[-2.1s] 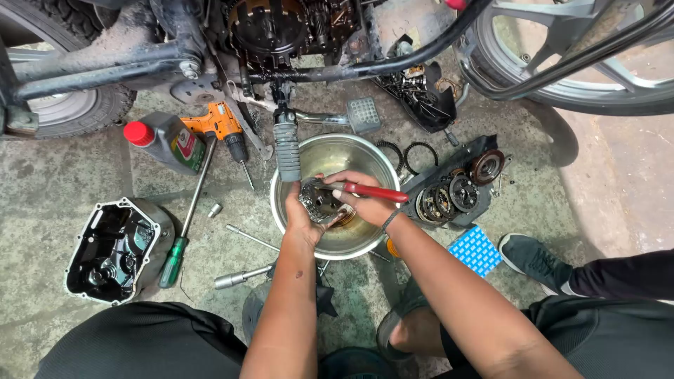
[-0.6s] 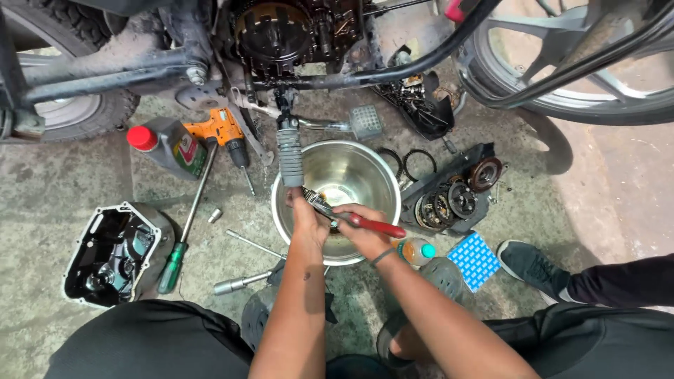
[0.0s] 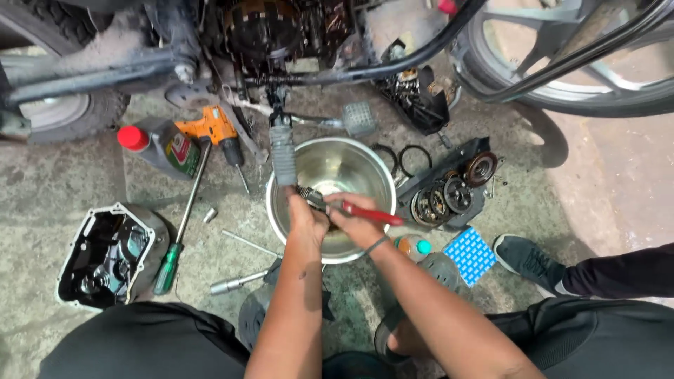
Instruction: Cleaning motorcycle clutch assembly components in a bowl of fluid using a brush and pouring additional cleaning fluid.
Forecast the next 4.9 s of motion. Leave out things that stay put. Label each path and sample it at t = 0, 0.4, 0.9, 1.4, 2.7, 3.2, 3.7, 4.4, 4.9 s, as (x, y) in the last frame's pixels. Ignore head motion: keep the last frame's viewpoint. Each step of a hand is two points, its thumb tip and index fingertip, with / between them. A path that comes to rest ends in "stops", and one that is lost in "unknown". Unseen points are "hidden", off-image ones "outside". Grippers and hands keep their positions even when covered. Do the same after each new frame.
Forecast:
red-handled brush: (362, 213) (364, 216) (380, 209) (376, 202) (365, 217) (369, 223) (381, 217) (370, 220) (376, 204)
left hand: (285, 181)/(309, 174) (295, 179)/(314, 178) (293, 176)/(317, 181) (291, 179)/(326, 184) (293, 181)/(318, 178) (288, 181)/(309, 179) (289, 177)/(317, 176) (294, 181)/(315, 180) (299, 170)/(295, 192)
right hand: (330, 212)/(327, 201) (333, 216)/(330, 203) (347, 208)/(344, 197) (342, 198)/(337, 185) (332, 217)/(328, 205) (339, 221)/(335, 209) (351, 216)/(347, 204) (342, 218)/(338, 205) (340, 198)/(338, 185)

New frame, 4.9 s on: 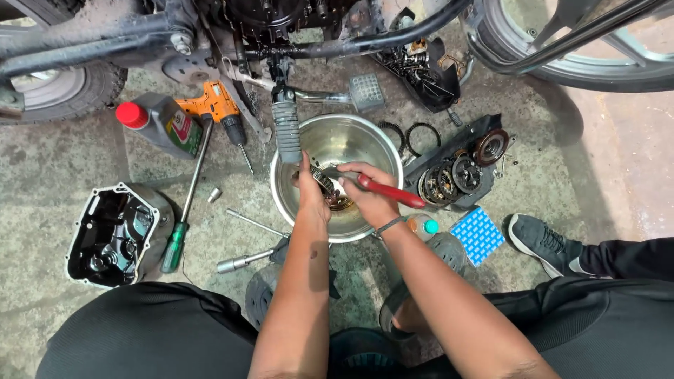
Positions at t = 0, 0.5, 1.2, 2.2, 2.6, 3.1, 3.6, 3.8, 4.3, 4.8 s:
metal clutch hub: (322, 182) (321, 184) (317, 187) (315, 185) (319, 182) (313, 183) (335, 175) (349, 185) (372, 193) hidden
red-handled brush: (379, 188) (372, 180) (370, 178) (369, 196) (381, 182) (402, 168) (391, 186) (387, 178) (407, 177) hidden
left hand: (301, 154)/(297, 178) (304, 155)/(286, 192) (296, 157)/(286, 185) (289, 164)/(315, 163) (289, 166)/(322, 161) (294, 165)/(316, 167) (318, 156)/(327, 167) (338, 164)/(341, 178) (347, 175)/(337, 178) (279, 204)/(294, 203)
right hand: (342, 182)/(340, 169) (342, 180)/(339, 168) (341, 180)/(341, 169) (340, 197)/(336, 185) (351, 186)/(346, 175) (364, 168)/(365, 157) (359, 170)/(362, 157) (356, 163)/(360, 152) (366, 185)/(372, 171) (367, 153)/(364, 144)

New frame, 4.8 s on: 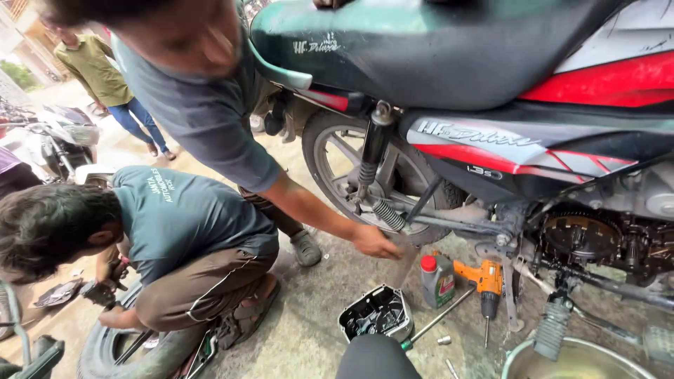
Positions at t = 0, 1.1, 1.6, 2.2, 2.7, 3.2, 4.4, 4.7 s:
red-handled brush: hidden (554, 374) (582, 364) (595, 361) (584, 373) (580, 362) (566, 372) outside
left hand: (490, 336)/(498, 345) (514, 309)/(542, 323) (514, 309)/(540, 320) (515, 308)/(534, 319) (512, 309)/(520, 307) (533, 313)/(545, 325) (524, 307)/(538, 322) (531, 311)/(540, 323)
right hand: (604, 355)/(601, 342) (538, 347)/(533, 326) (544, 341)/(547, 327) (542, 344)/(546, 330) (540, 354)/(541, 339) (559, 357)/(547, 342) (555, 356)/(539, 337) (540, 368)/(527, 351)

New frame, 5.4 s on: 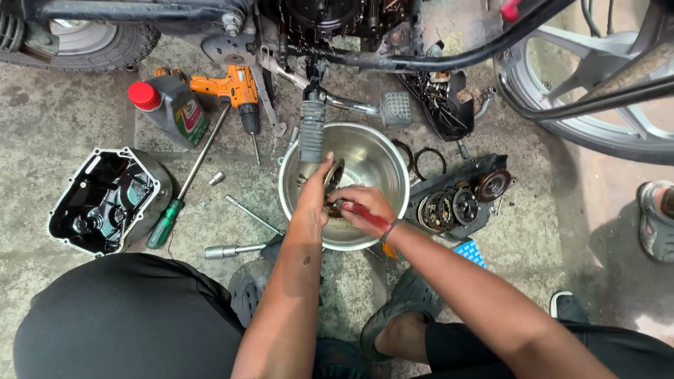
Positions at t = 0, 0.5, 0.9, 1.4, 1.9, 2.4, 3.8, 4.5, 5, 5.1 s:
red-handled brush: (361, 213) (385, 185) (368, 212) (361, 223) (363, 218) (368, 215) (362, 210) (358, 239) (359, 230) (361, 209)
left hand: (330, 155)/(336, 160) (326, 159)/(337, 162) (328, 160)/(337, 165) (328, 159)/(337, 163) (333, 157)/(341, 165) (334, 151)/(341, 159) (320, 161)/(330, 166) (324, 162)/(333, 169) (321, 163)/(332, 170) (318, 165)/(325, 169)
right hand: (345, 208)/(335, 197) (344, 197)/(341, 185) (355, 193)/(342, 184) (348, 206)/(334, 197) (345, 207)/(336, 197) (346, 207)/(336, 195) (353, 198)/(339, 184) (345, 211)/(334, 201) (347, 205)/(336, 198) (349, 196)/(338, 192)

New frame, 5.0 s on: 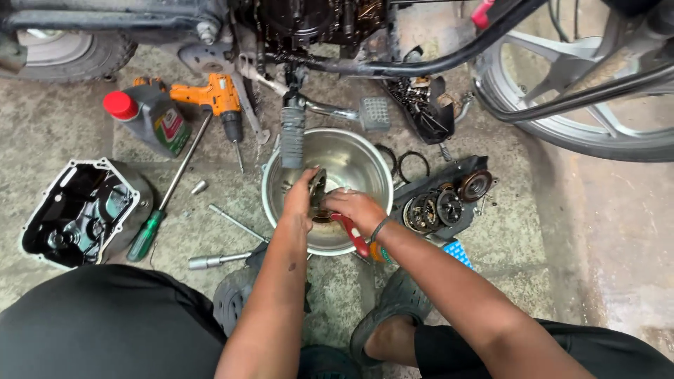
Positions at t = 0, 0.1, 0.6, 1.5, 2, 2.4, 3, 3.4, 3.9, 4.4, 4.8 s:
metal clutch hub: (317, 194) (313, 193) (309, 197) (314, 193) (333, 194) (337, 181) (337, 180) (342, 181) stops
red-handled brush: (350, 231) (352, 210) (356, 176) (382, 184) stops
clear plastic bottle with teal cap: (379, 253) (379, 253) (379, 253) (425, 245) (459, 197) (449, 175) (445, 173) (439, 179) (435, 182) stops
left hand: (312, 166)/(322, 173) (309, 168)/(316, 172) (302, 173)/(314, 179) (298, 169)/(317, 170) (331, 164)/(338, 172) (329, 156)/(340, 158) (331, 157)/(335, 157) (333, 155)/(339, 156) (356, 167)/(351, 158) (337, 151)/(334, 151) (339, 154)/(347, 150)
right hand: (338, 207)/(327, 200) (339, 198)/(328, 194) (370, 171)/(375, 162) (416, 254)/(426, 244) (463, 182)/(446, 185) (419, 171)/(455, 159) (395, 173)/(433, 151) (393, 181)/(432, 155) (388, 182)/(428, 157) stops

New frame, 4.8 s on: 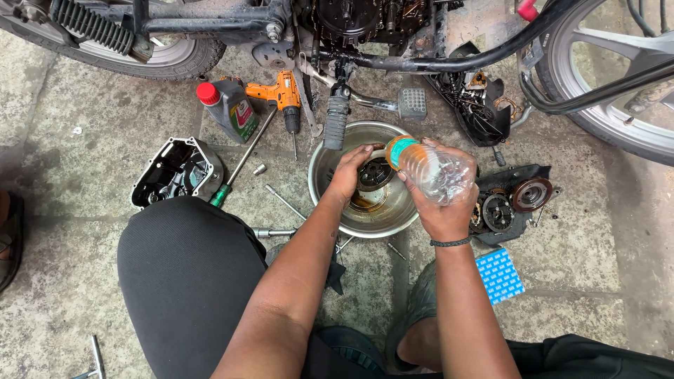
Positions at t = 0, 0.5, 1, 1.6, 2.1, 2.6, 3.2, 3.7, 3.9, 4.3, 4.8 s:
metal clutch hub: (374, 173) (372, 170) (377, 167) (377, 162) (374, 160) (374, 158) (382, 156) (385, 155) (382, 156) (395, 162) (407, 165)
clear plastic bottle with teal cap: (431, 169) (422, 176) (443, 173) (451, 170) (456, 167) (454, 171) (467, 167) (468, 170) (472, 170) (471, 169) (478, 166)
left hand: (368, 148)/(377, 146) (367, 145)/(380, 144) (370, 147)/(382, 141) (368, 145)/(382, 139) (360, 145)/(376, 142) (361, 142)/(377, 140) (382, 140)/(379, 137) (388, 141)/(387, 137) (396, 149)/(386, 137) (417, 193)/(396, 136) (422, 195)/(401, 122)
right hand: (401, 175)/(440, 150) (392, 184)/(429, 155) (412, 178)/(448, 151) (420, 175)/(457, 151) (425, 173)/(466, 147) (420, 178)/(457, 152) (426, 169)/(476, 141) (429, 176)/(472, 146) (430, 173)/(475, 145) (433, 170)/(479, 149) (438, 168)/(487, 148)

